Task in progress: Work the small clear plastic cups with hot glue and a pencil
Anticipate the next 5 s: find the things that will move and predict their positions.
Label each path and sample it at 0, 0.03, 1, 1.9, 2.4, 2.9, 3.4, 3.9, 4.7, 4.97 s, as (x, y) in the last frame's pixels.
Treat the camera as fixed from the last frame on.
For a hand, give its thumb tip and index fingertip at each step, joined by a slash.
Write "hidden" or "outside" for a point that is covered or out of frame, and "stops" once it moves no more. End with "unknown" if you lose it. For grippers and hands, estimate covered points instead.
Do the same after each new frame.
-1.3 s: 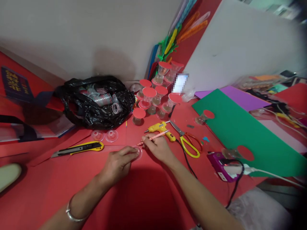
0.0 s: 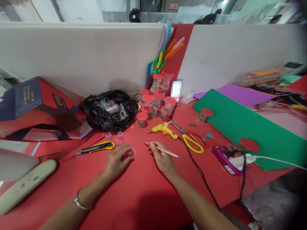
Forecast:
pink patterned pencil: (162, 150) (161, 150) (149, 138) (148, 137) (148, 138) (148, 138) (149, 169) (147, 132) (117, 143) (117, 143)
left hand: (131, 155)/(132, 151) (131, 155)/(132, 151) (127, 155)/(132, 148) (125, 155)/(130, 154) (126, 155)/(130, 154) (125, 156)/(131, 153) (122, 157)/(131, 153) (126, 158)/(131, 153) (131, 169)/(134, 159) (132, 168)/(134, 158)
right hand: (151, 144)/(148, 147) (151, 143)/(148, 147) (140, 133)/(136, 136) (140, 132)/(136, 136) (139, 133)/(136, 136) (139, 133)/(136, 137) (135, 160)/(134, 164) (134, 134)/(136, 144) (110, 150)/(118, 156) (111, 151)/(120, 157)

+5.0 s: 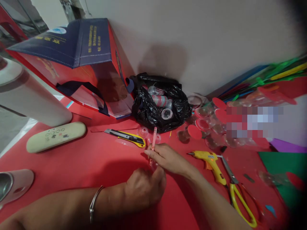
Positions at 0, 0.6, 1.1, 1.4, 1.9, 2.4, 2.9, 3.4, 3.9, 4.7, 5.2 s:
pink patterned pencil: (153, 145) (160, 142) (176, 143) (186, 148) (193, 165) (183, 196) (163, 199) (194, 198) (195, 199) (194, 198) (194, 185)
small clear plastic cup: (154, 164) (155, 163) (157, 163) (158, 163) (158, 162) (162, 166) (163, 166) (163, 166) (148, 162) (145, 160) (142, 176)
left hand: (157, 181)/(163, 171) (156, 181)/(161, 174) (153, 179)/(163, 170) (152, 176)/(162, 167) (148, 175)/(162, 166) (150, 168)/(163, 162) (151, 164)/(163, 164) (163, 170)/(166, 167) (149, 165)/(152, 157) (144, 163)/(146, 156) (147, 182)/(148, 173)
right hand: (145, 150)/(150, 162) (151, 144)/(153, 155) (167, 142)/(168, 154) (175, 147)/(173, 159) (181, 161)/(174, 172) (169, 181)/(160, 181) (155, 179)/(149, 177) (186, 186)/(171, 187) (187, 188)/(171, 189) (185, 184)/(170, 188) (192, 176)/(174, 184)

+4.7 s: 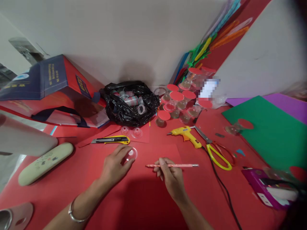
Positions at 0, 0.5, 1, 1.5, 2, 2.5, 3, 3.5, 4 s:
pink patterned pencil: (172, 165) (167, 155) (146, 143) (163, 144) (166, 145) (166, 145) (165, 144) (160, 151) (144, 157)
small clear plastic cup: (131, 154) (128, 165) (119, 159) (131, 156) (131, 154) stops
left hand: (131, 156)/(131, 150) (133, 168)/(133, 161) (116, 159)/(121, 152) (132, 159)/(131, 151) (131, 156)/(132, 151) stops
right hand: (161, 158)/(156, 167) (162, 148)/(156, 162) (138, 137)/(142, 149) (159, 138)/(154, 149) (160, 141)/(154, 151) (160, 141)/(153, 151) (160, 141)/(154, 152) (153, 151)/(145, 155) (139, 160)/(131, 155)

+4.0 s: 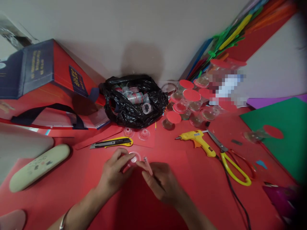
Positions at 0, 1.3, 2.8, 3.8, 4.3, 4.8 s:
pink patterned pencil: (149, 168) (145, 144) (123, 144) (154, 145) (157, 163) (153, 185)
left hand: (133, 162)/(136, 156) (124, 177)/(135, 162) (134, 178)/(138, 168) (126, 178)/(137, 161) (127, 177)/(137, 160) (125, 174)/(137, 162)
right hand: (144, 172)/(134, 165) (131, 148)/(133, 157) (115, 150)/(125, 158) (142, 147)/(146, 157) (143, 162)/(142, 171) (137, 178)/(133, 183)

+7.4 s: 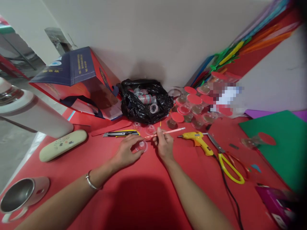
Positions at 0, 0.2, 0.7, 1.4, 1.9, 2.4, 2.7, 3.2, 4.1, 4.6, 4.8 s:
pink patterned pencil: (165, 133) (171, 134) (171, 133) (168, 132) (168, 132) (167, 131) (168, 131) (167, 131) (136, 129) (129, 136) (129, 137)
small clear plastic cup: (141, 146) (141, 154) (139, 163) (141, 148) (141, 145) (142, 144) (142, 145) (143, 144) (139, 148) (137, 150) (137, 150)
left hand: (142, 148)/(145, 141) (143, 156)/(144, 146) (140, 164)/(140, 154) (141, 151)/(142, 144) (138, 152)/(143, 146) (139, 153)/(145, 145) (139, 153)/(145, 146) (139, 153)/(145, 146) (134, 163)/(143, 150) (137, 164)/(143, 151) (137, 164)/(143, 151)
right hand: (160, 128)/(155, 135) (164, 129)/(159, 136) (163, 128)/(159, 134) (160, 128)/(156, 136) (160, 128)/(155, 136) (160, 127)/(155, 135) (159, 126)/(155, 135) (160, 126)/(156, 137) (128, 131)/(134, 141) (122, 140)/(131, 147) (122, 141)/(132, 146)

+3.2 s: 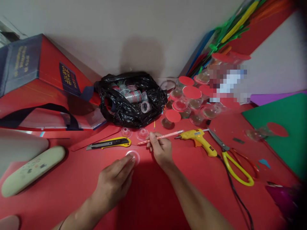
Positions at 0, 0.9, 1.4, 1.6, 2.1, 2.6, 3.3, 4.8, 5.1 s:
pink patterned pencil: (160, 137) (120, 142) (114, 151) (114, 150) (120, 143) (131, 136) (154, 148) (161, 171) (161, 167)
small clear plastic cup: (132, 158) (131, 159) (128, 163) (128, 163) (130, 160) (132, 160) (133, 159) (132, 162) (132, 163)
left hand: (129, 169)/(136, 160) (126, 180)/(135, 162) (128, 181)/(136, 163) (129, 181)/(135, 163) (129, 181)/(136, 162) (126, 180)/(136, 161) (123, 180)/(136, 159) (130, 173)/(137, 160) (131, 169)/(135, 160)
right hand: (151, 133)/(148, 146) (109, 147)/(120, 157) (106, 157)/(119, 163) (106, 157)/(119, 162) (112, 149)/(124, 154) (123, 140)/(130, 149) (143, 148)/(146, 159) (152, 166)/(147, 176) (154, 162)/(150, 171)

